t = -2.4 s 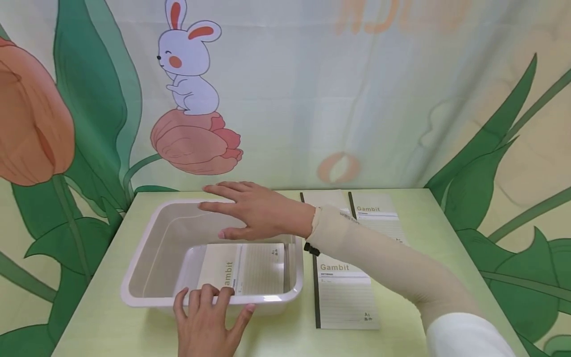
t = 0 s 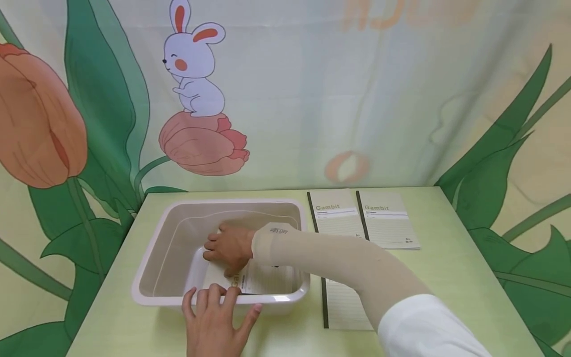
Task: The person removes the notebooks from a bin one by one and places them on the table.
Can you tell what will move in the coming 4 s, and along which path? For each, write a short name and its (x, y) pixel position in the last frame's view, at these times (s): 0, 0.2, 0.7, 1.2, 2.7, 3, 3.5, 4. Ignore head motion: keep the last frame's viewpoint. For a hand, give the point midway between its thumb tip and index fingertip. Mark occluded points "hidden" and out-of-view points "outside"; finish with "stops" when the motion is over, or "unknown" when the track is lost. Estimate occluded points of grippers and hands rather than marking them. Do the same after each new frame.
cream Gambit notebook with dark spine: (251, 272) (248, 271) (232, 255) (220, 234) (360, 178) (392, 208) (428, 254) (418, 273)
right hand: (218, 257) (214, 257) (208, 240) (204, 210) (357, 151) (382, 178) (402, 216) (385, 228)

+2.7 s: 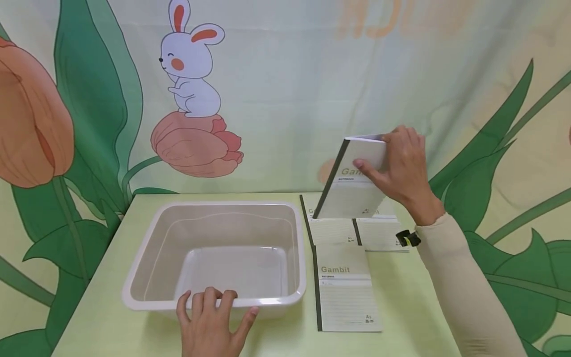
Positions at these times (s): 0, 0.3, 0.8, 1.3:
cream Gambit notebook with dark spine: (356, 180) (385, 210) (418, 254) (407, 273)
right hand: (353, 155) (375, 181) (393, 218) (376, 230)

